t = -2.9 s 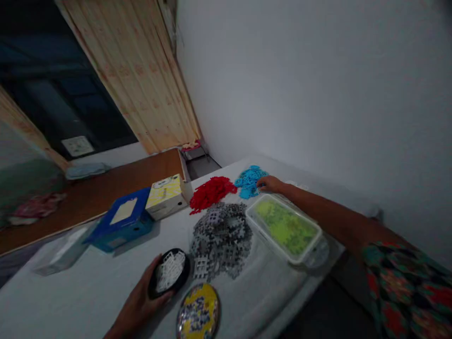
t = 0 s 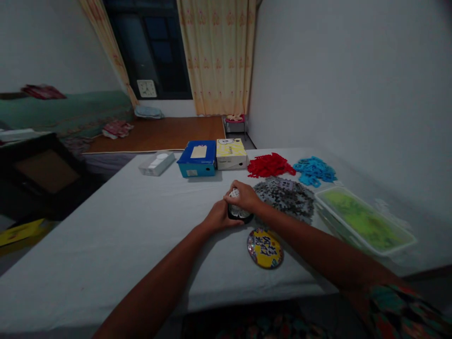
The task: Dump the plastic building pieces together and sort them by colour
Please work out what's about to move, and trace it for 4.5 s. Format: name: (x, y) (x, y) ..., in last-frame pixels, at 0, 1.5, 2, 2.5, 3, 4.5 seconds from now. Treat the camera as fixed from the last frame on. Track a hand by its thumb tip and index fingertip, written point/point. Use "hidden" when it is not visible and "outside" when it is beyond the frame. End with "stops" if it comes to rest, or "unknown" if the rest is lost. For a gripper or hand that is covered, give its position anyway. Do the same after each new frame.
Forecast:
round black tin: (239, 212) (236, 206) (233, 206) (232, 206) (236, 206) (241, 210)
handful of white building pieces: hidden (350, 196) (350, 195) (349, 194) (362, 204) (241, 191)
left hand: (243, 224)/(237, 194) (233, 215)/(230, 192) (229, 214)/(226, 192) (230, 214)/(226, 192) (233, 214)/(229, 192) (239, 225)/(231, 191)
right hand: (225, 197)/(231, 194) (357, 209)/(367, 195) (343, 196)/(334, 188) (348, 194)/(345, 186) (364, 200)/(357, 196) (236, 188)/(239, 190)

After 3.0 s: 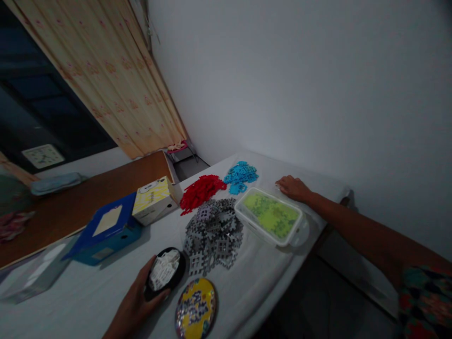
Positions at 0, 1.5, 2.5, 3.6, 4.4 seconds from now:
handful of white building pieces: (282, 191) (159, 255) hidden hidden hidden
left hand: (164, 286)/(154, 258) (171, 300)/(153, 258) (172, 289)/(169, 259) (154, 284)/(158, 259) (128, 292)/(132, 266)
right hand: (280, 188)/(277, 186) (148, 257)/(155, 256) (182, 255)/(174, 257) (290, 163)/(288, 162) (292, 197)/(294, 190)

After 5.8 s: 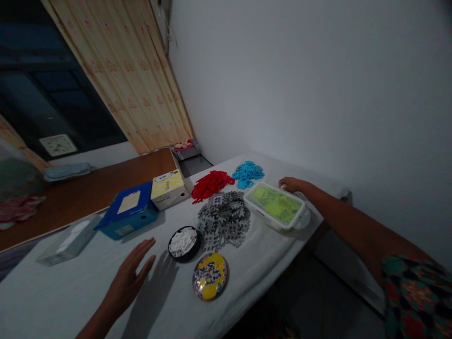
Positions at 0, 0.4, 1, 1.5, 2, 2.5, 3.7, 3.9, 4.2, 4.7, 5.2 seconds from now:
handful of white building pieces: (283, 186) (263, 175) (178, 239) (186, 240) hidden hidden hidden hidden hidden hidden hidden
left hand: (154, 260)/(156, 242) (161, 253)/(163, 237) (170, 249)/(174, 233) (184, 251)/(182, 232) (170, 284)/(175, 272) (160, 267)/(164, 269) (193, 241)/(196, 225) (194, 242)/(195, 225) (181, 232)/(182, 215) (162, 236)/(168, 226) (176, 249)/(179, 231)
right hand: (283, 192)/(281, 191) (251, 176)/(253, 173) (184, 248)/(181, 239) (179, 232)/(175, 228) (195, 241)/(192, 235) (205, 253)/(205, 245) (208, 241)/(203, 241) (243, 207)/(239, 205) (301, 182)/(298, 179) (297, 183)/(298, 184) (192, 239)/(189, 241)

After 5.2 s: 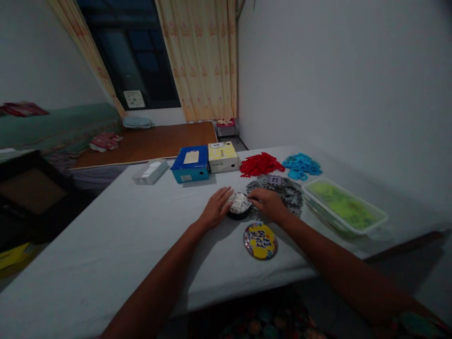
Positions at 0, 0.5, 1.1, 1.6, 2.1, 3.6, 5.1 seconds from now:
round black tin: (239, 207) (237, 207) (236, 213) (234, 213) (232, 210) (367, 191) hidden
round yellow patterned lid: (260, 241) (258, 242) (238, 201) (234, 203) (233, 202) (374, 181) hidden
left hand: (231, 204)/(234, 191) (233, 219)/(226, 191) (234, 220)/(228, 192) (235, 220)/(224, 190) (223, 213)/(221, 190) (217, 199)/(213, 189) (203, 197)/(205, 187)
right hand: (248, 202)/(245, 202) (261, 261)/(253, 227) (237, 212)/(236, 191) (232, 215)/(232, 194) (231, 218)/(229, 189) (361, 183)/(382, 168) (304, 214)/(301, 195)

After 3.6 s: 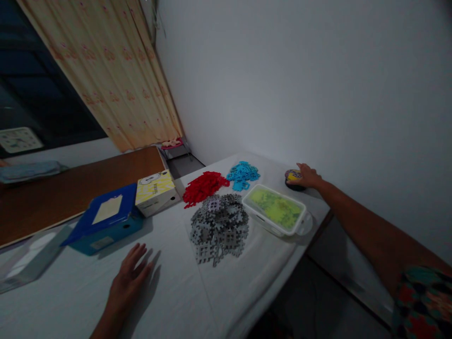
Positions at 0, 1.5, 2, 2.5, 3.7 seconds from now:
shallow white box: (32, 259) (32, 259) (34, 266) (34, 268) (157, 294)
white moulded box insert: (34, 250) (34, 250) (34, 258) (30, 260) (140, 295)
left hand: (151, 262)/(147, 247) (130, 269)/(133, 251) outside (22, 290)/(29, 282) (124, 328)/(137, 262)
right hand: (288, 180)/(297, 163) (250, 237)/(242, 217) unknown

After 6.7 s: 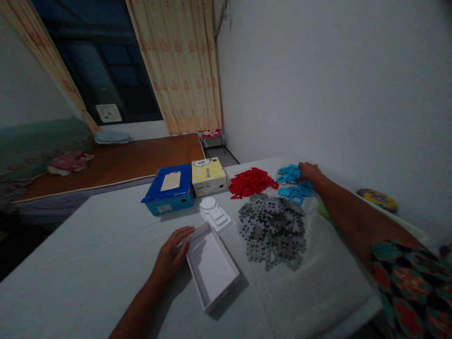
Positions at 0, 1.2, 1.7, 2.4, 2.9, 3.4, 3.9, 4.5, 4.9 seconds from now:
shallow white box: (211, 267) (215, 262) (213, 264) (215, 262) (218, 263) (218, 262) (216, 265) (220, 263) (220, 266)
handful of blue building pieces: (299, 173) (212, 258) (212, 258) (212, 258) (212, 258) hidden hidden hidden hidden
handful of blue building pieces: hidden hidden hidden (292, 185) (291, 171) (215, 262) (210, 268) (218, 267) (218, 267)
right hand: (298, 180)/(299, 168) (227, 231)/(212, 217) (292, 198)/(279, 186) (297, 190)/(287, 184) (291, 174)/(287, 172) (224, 260)/(200, 255) (212, 287)/(194, 272) (205, 243)/(204, 241) (202, 256)/(210, 242)

